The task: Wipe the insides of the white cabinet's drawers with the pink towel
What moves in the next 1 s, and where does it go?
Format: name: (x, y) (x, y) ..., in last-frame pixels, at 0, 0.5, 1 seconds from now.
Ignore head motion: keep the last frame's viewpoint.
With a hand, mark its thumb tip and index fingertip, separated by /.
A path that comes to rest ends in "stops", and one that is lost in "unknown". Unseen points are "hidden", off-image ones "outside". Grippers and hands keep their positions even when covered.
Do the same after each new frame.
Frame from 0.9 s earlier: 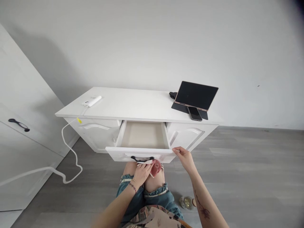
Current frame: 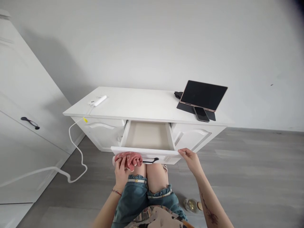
pink towel: (130, 160) (159, 156) hidden
left hand: (128, 162)/(127, 156) (159, 162)/(159, 153) unknown

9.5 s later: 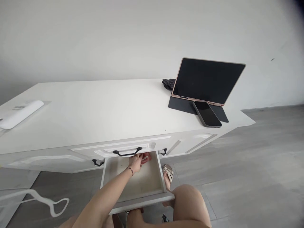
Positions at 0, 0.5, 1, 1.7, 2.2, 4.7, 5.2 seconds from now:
pink towel: (145, 158) (146, 175) (125, 185) (87, 224) (124, 207) (130, 217) (155, 207)
white drawer with black handle: hidden (132, 180) (132, 183) (132, 190) stops
left hand: (141, 165)/(144, 154) (141, 179)/(144, 177) (117, 195)/(122, 187) outside/(87, 224) (124, 222)/(120, 208) (134, 211)/(129, 209) (163, 203)/(159, 201)

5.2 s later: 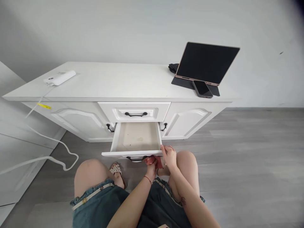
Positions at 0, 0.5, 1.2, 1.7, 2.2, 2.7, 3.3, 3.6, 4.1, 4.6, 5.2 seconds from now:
pink towel: (153, 161) (156, 157) (106, 154) (89, 163) (98, 166) (93, 167) (99, 164) (103, 163) (102, 163) (105, 162) (97, 174)
white drawer with black handle: (136, 112) (136, 112) (136, 112) (136, 112) (136, 112) (136, 112) (136, 112) (136, 112) (136, 112) (135, 113) (135, 124)
white drawer with black handle: (136, 142) (137, 141) (137, 142) (135, 143) (137, 143) (136, 136) (137, 132) (137, 129) (135, 128) (135, 128) hidden
left hand: (160, 159)/(156, 158) (152, 157)/(153, 154) (105, 158)/(111, 152) (87, 166)/(88, 162) (95, 167)/(93, 157) (90, 169)/(88, 160) unknown
right hand: (162, 146)/(160, 151) (165, 144)/(160, 149) (164, 145)/(160, 150) (150, 156)/(148, 154) (138, 161)/(135, 161) (138, 146)/(135, 146) (138, 136)/(137, 135) (138, 132)/(136, 131) (137, 123)/(136, 120) (137, 123)/(136, 117) (135, 142)/(135, 135)

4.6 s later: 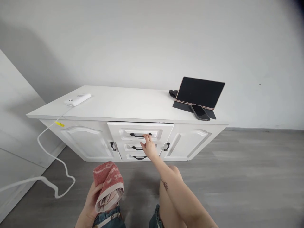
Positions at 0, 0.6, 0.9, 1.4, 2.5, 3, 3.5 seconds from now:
pink towel: (108, 185) (101, 199) (101, 198) (103, 196) (124, 158) (128, 151) (130, 138)
white drawer with black handle: (141, 132) (141, 143) (140, 147) (141, 149) stops
left hand: (107, 184)/(106, 173) (98, 190)/(96, 182) unknown
right hand: (142, 143)/(142, 136) (141, 162)/(141, 155) (142, 172)/(141, 166) (141, 181)/(140, 180) stops

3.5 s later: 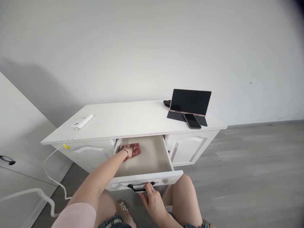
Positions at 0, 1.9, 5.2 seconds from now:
pink towel: (132, 151) (147, 168) hidden
white drawer with black handle: (143, 163) (143, 164) (139, 170)
left hand: (129, 160)/(135, 146) (144, 175)/(148, 170) unknown
right hand: (143, 193)/(143, 193) (145, 193)/(144, 192) (175, 194)/(170, 188)

